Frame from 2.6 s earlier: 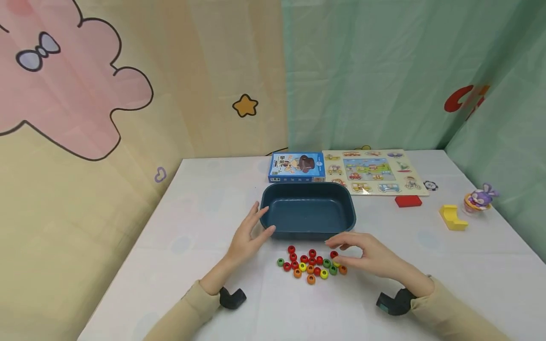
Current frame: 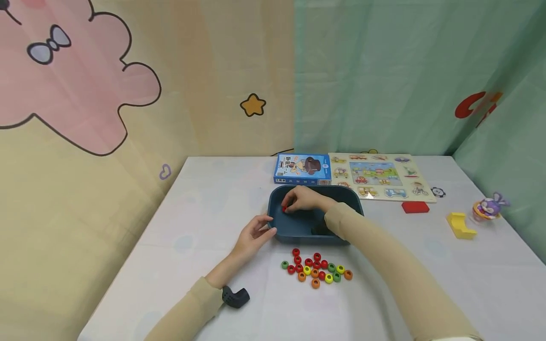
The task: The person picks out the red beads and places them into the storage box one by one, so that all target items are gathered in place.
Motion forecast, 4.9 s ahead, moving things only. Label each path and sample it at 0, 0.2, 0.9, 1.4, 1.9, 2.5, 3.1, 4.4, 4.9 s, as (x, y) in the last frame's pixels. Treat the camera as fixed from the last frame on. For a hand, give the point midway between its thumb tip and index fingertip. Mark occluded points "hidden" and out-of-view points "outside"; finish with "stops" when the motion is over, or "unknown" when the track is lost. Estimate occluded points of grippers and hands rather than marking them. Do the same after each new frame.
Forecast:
red bead: (323, 264) (323, 264) (323, 264) (323, 264) (325, 262) (309, 196) (294, 209) stops
right hand: (282, 209) (282, 210) (321, 263) (322, 263) (322, 265) (306, 201) (289, 209) (334, 230) (323, 254)

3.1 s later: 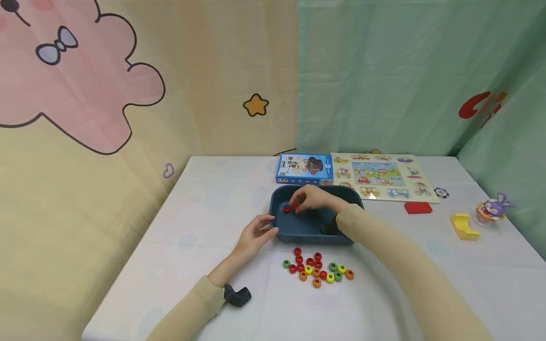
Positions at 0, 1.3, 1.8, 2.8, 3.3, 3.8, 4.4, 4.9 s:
red bead: (317, 257) (317, 257) (317, 257) (321, 254) (320, 226) (301, 198) (303, 210) (303, 210)
right hand: (291, 209) (335, 230) (324, 254) (318, 258) (318, 228) (298, 198) (300, 210) (301, 197)

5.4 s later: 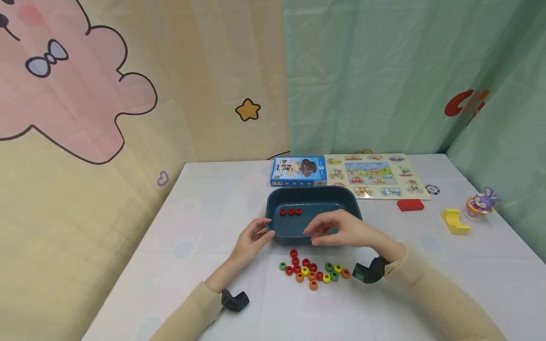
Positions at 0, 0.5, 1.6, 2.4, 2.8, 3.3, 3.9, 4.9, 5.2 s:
red bead: (313, 267) (313, 267) (312, 265) (319, 247) (310, 198) (305, 203) (304, 209) stops
right hand: (309, 239) (314, 266) (311, 269) (318, 250) (309, 198) (303, 205) (303, 210) (306, 231) (314, 266)

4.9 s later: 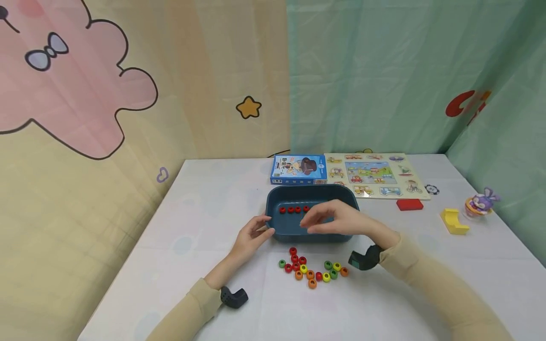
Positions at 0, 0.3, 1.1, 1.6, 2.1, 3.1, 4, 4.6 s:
red bead: (319, 277) (319, 277) (318, 275) (319, 272) (317, 268) (313, 198) (313, 208) (313, 209)
right hand: (306, 229) (313, 264) (314, 274) (313, 276) (314, 271) (308, 200) (309, 209) (309, 206)

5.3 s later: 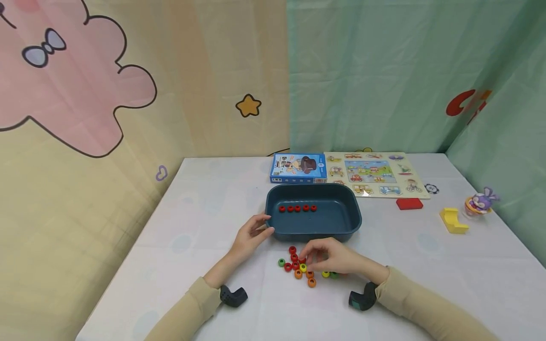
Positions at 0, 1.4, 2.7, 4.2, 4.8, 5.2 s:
red bead: (302, 260) (302, 260) (286, 197) (282, 217) stops
right hand: (303, 264) (300, 262) (285, 199) (279, 208) (297, 243) (293, 258)

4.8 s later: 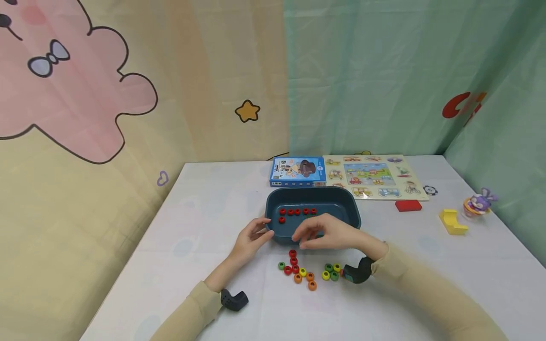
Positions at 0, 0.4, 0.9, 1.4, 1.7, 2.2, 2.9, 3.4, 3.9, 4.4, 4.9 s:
red bead: (293, 254) (293, 254) (293, 255) (296, 257) (297, 257) (299, 261) (290, 200) (288, 210) (289, 218) stops
right hand: (296, 245) (292, 260) (291, 257) (294, 260) (294, 261) (297, 263) (288, 200) (285, 209) (286, 217) (287, 213) (297, 216)

